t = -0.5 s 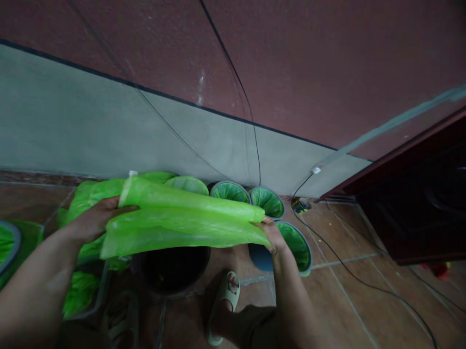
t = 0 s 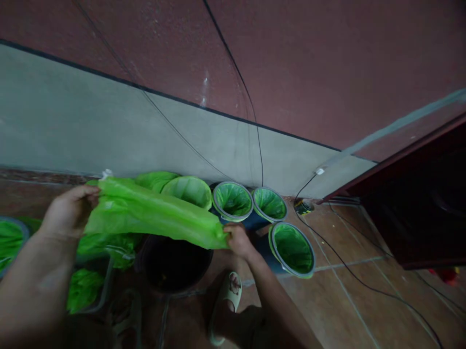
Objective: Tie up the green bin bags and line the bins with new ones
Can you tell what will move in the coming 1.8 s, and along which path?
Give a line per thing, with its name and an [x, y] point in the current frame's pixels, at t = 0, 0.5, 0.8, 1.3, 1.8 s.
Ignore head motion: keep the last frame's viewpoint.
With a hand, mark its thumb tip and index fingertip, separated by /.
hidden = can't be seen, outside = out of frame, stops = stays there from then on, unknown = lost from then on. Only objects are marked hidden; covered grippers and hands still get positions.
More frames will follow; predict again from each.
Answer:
green plastic bin bag: [154, 213] [175, 255] [190, 261] [185, 253] [189, 253]
right hand: [224, 239]/[220, 240] [207, 250]/[201, 240] [198, 250]/[200, 233] [195, 242]/[201, 239] [212, 259]/[211, 256]

